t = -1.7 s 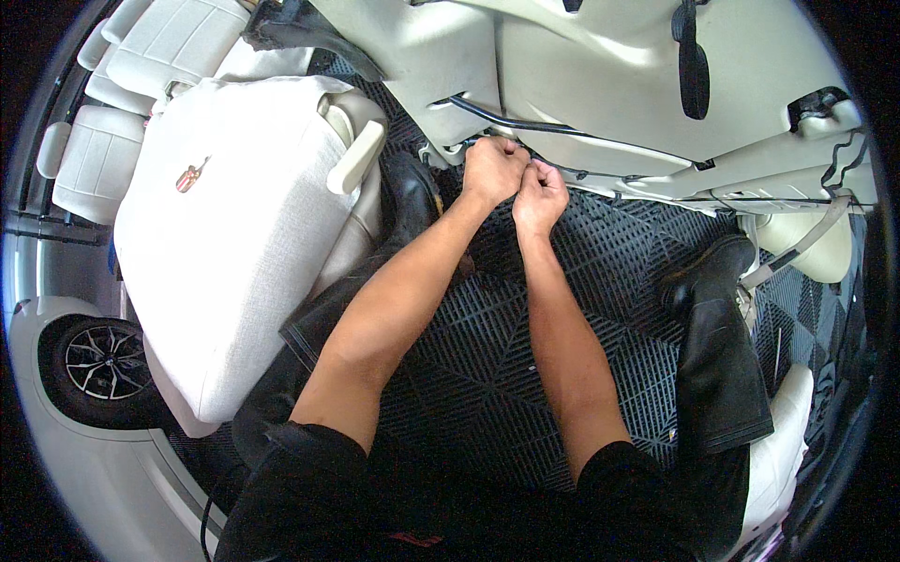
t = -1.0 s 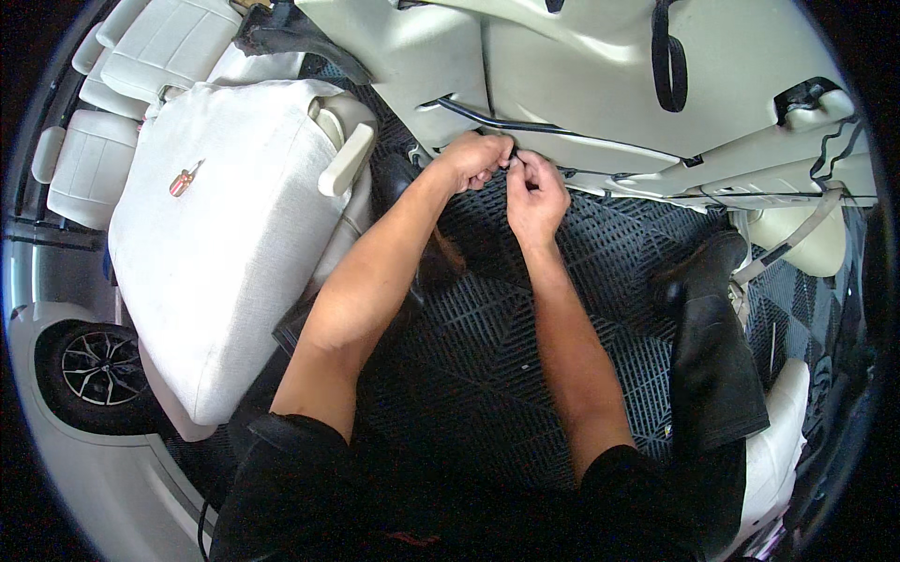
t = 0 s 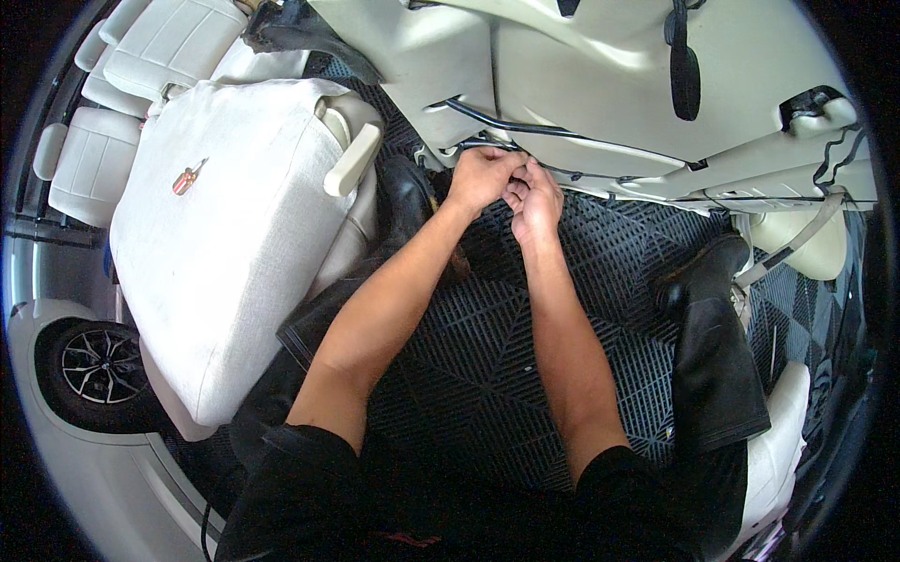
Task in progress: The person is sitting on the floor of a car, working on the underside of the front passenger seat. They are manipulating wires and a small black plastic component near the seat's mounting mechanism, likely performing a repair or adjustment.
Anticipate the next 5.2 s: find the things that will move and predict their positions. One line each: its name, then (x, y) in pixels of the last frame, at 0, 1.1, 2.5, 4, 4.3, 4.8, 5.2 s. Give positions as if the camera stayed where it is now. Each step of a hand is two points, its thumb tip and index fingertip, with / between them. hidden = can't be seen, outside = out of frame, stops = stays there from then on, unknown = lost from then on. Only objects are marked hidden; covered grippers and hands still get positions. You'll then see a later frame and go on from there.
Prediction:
thin black cord: (523, 162) (515, 153) (540, 218) (361, 215) (390, 194) (522, 198) (533, 173)
left hand: (519, 155)/(518, 167) (510, 154)/(505, 165) (533, 226)/(536, 214) (141, 317)/(175, 325) (212, 276)/(212, 261) (503, 218)/(508, 225) (530, 153)/(531, 172)
right hand: (532, 158)/(524, 161) (520, 162)/(526, 152) (594, 189)/(572, 206) (534, 173)/(536, 154) (534, 173)/(539, 163) (532, 169)/(532, 169) (538, 175)/(537, 167)

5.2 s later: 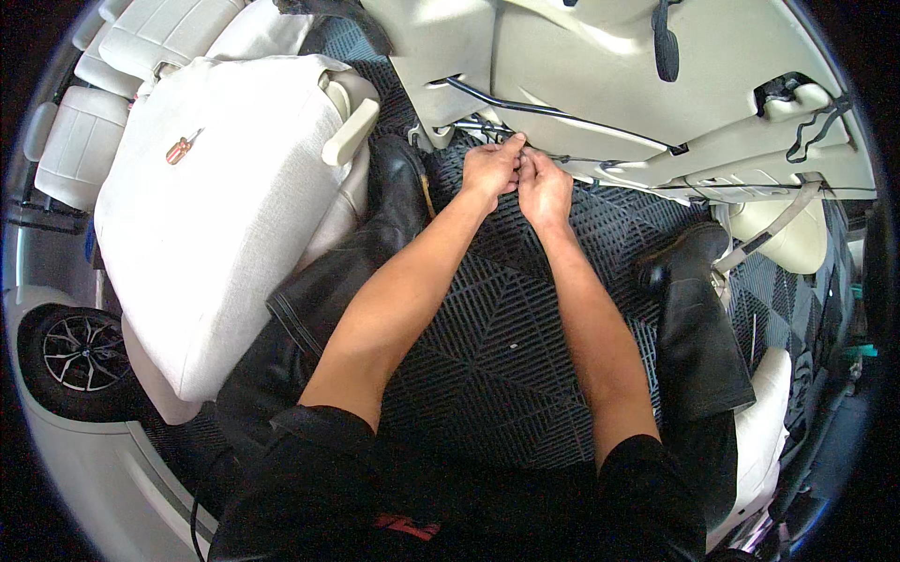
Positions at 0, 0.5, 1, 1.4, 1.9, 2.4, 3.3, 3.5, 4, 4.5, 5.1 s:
thin black cord: (520, 155) (519, 171) (499, 197) (470, 244) (433, 330) (476, 386) (537, 238) (591, 239) (597, 221) (593, 230) (589, 314)
left hand: (518, 135)/(518, 154) (506, 180)/(501, 189) (487, 448)/(480, 429) (412, 297)/(419, 311) (425, 367)/(408, 364) (458, 462)/(443, 431) (469, 257)/(450, 263) (511, 185)/(520, 163) (423, 283)/(425, 250) (419, 368)/(427, 289) outside/(286, 546)
right hand: (525, 157)/(524, 149) (529, 154)/(527, 148) (481, 215)/(485, 227) (384, 457)/(393, 445) (385, 463)/(399, 442) (428, 361)/(443, 355) (519, 202)/(534, 162) (574, 246)/(581, 212) (652, 238)/(648, 218) (689, 263)/(689, 239) (354, 485)/(398, 474)

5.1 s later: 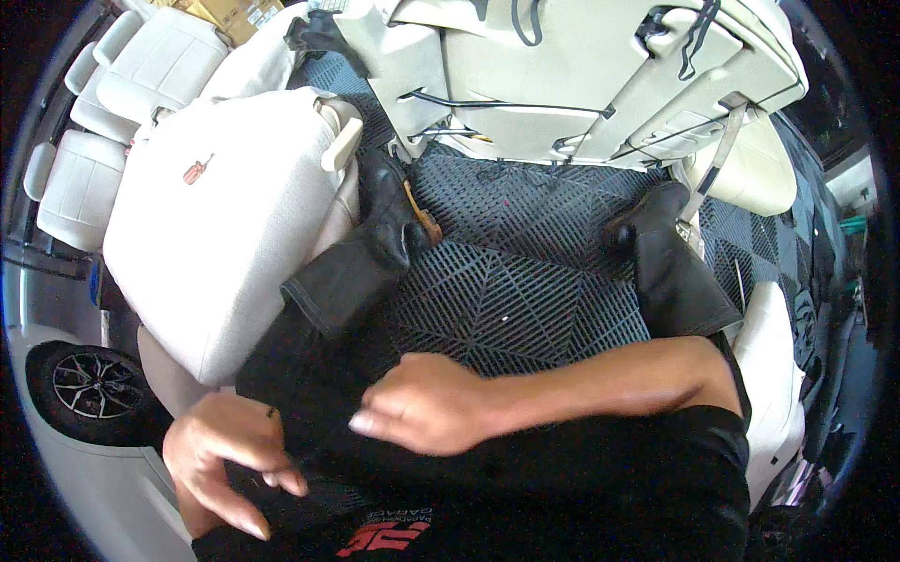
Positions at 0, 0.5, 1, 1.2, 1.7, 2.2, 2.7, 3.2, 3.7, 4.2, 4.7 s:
thin black cord: (527, 225) (539, 201) (538, 189) (541, 203) (521, 173) (563, 203) (569, 278) (517, 334) (458, 159) (456, 145) (453, 155)
left hand: (274, 524)/(291, 483) (470, 189)/(472, 199) (534, 185)/(537, 194) (538, 200)/(537, 205) (515, 165)/(504, 154) (562, 206)/(561, 193) (586, 333)/(586, 323) (737, 390)/(735, 378) (467, 161)/(470, 160) (453, 141)/(452, 140) (445, 174)/(452, 166)
right hand: (357, 417)/(399, 415) (354, 458)/(386, 448) (365, 446)/(392, 444) (365, 445)/(392, 442) (383, 423)/(403, 419) (437, 409)/(443, 404) (456, 347)/(459, 342) (478, 336)/(489, 330) (510, 191)/(504, 191) (459, 146)/(458, 150) (460, 152)/(465, 138)

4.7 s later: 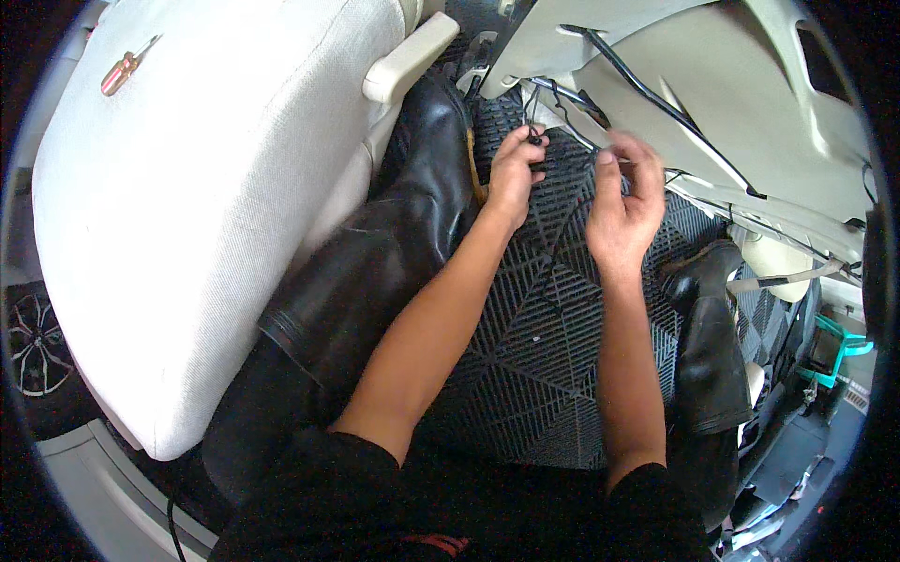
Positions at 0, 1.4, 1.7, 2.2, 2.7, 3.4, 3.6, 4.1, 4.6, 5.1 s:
thin black cord: (562, 126) (533, 123) (541, 107) (539, 115) (533, 124) (520, 129) (520, 131) (529, 124) (529, 120) (540, 123)
left hand: (530, 138)/(537, 129) (534, 152)/(512, 110) (510, 132)/(513, 99) (519, 114)/(514, 109) (513, 121)/(514, 116) (506, 117)/(514, 123) (504, 118)/(513, 122) (512, 126)/(509, 123) stops
right hand: (598, 144)/(607, 125) (544, 114)/(536, 113) (557, 114)/(550, 112) (567, 119)/(563, 118) (554, 121)/(548, 121) (529, 123)/(519, 131) (535, 125)/(523, 136) (541, 132)/(538, 135) (542, 112)/(535, 123) (582, 119)/(566, 117)

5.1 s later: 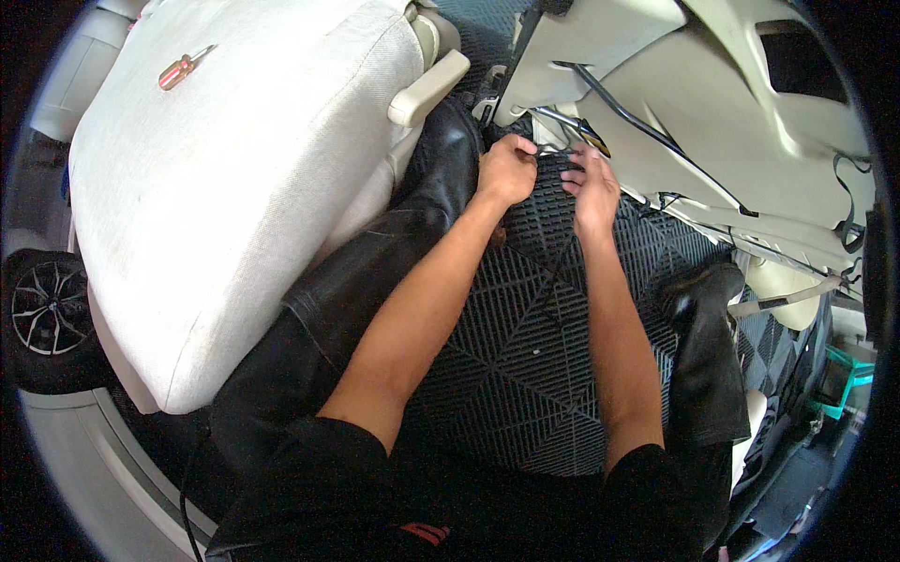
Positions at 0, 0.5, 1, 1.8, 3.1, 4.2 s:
thin black cord: (554, 153) (550, 158) (544, 162) (561, 148) (645, 258) (542, 250)
left hand: (529, 159)/(529, 150) (531, 170)/(535, 153) (535, 176)/(536, 158) (531, 168)/(536, 152) (681, 314)/(655, 302) (574, 308)/(571, 291)
right hand: (592, 150)/(578, 149) (560, 156)/(563, 148) (551, 160)/(552, 155) (604, 178)/(580, 192) (443, 358)/(439, 349) (621, 222)/(621, 212)

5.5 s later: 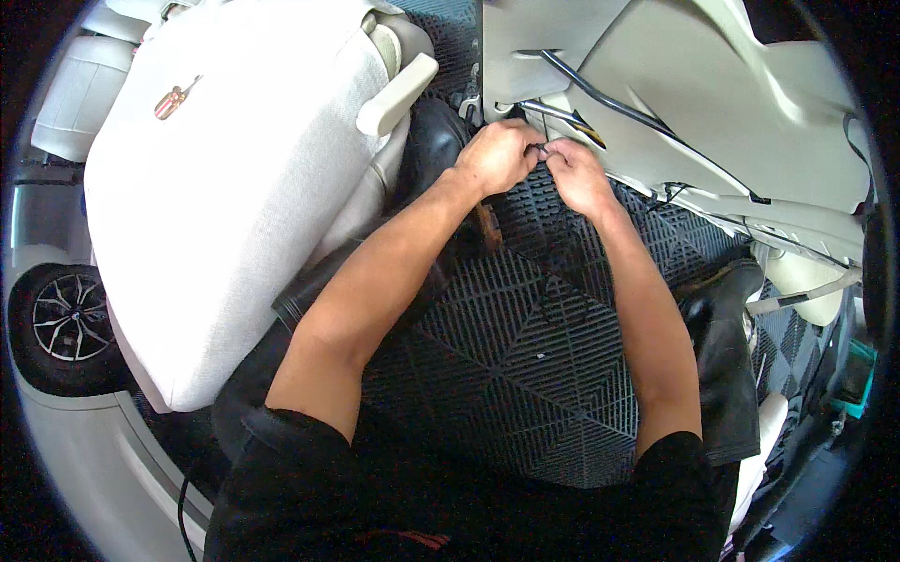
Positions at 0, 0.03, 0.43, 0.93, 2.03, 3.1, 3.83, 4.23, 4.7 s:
thin black cord: (543, 149) (544, 149) (543, 138) (543, 145) (548, 172) (532, 162) (511, 208) (532, 188) (539, 156)
right hand: (548, 152)/(545, 152) (548, 153)/(545, 153) (547, 146)/(544, 149) (547, 154)/(547, 155) (568, 194)/(570, 194) (541, 167)/(534, 179) (486, 308)/(493, 306) (547, 228)/(547, 225) (539, 163)/(545, 140)

